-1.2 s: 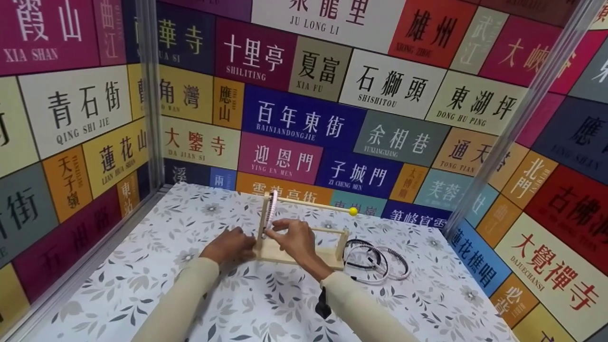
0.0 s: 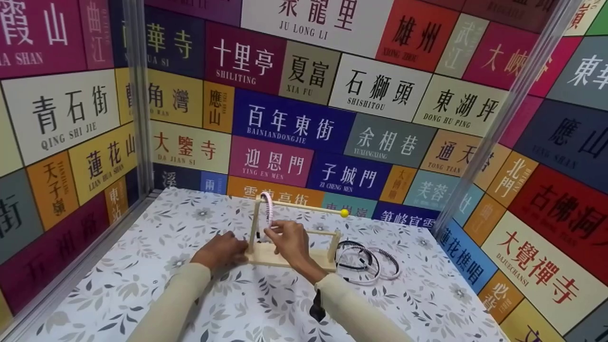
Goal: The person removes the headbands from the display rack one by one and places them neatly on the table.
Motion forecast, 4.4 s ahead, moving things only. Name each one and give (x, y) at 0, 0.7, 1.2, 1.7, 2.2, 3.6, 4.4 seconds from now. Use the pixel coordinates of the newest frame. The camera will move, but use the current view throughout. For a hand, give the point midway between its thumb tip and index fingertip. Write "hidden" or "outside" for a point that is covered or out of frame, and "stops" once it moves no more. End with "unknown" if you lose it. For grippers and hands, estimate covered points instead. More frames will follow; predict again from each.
pale pink headband with black tips: (267, 211) (279, 202) (293, 201) (307, 206) (330, 207) (369, 214) (392, 254)
right hand: (271, 222) (287, 214) (304, 213) (326, 215) (349, 218) (386, 226) (412, 263)

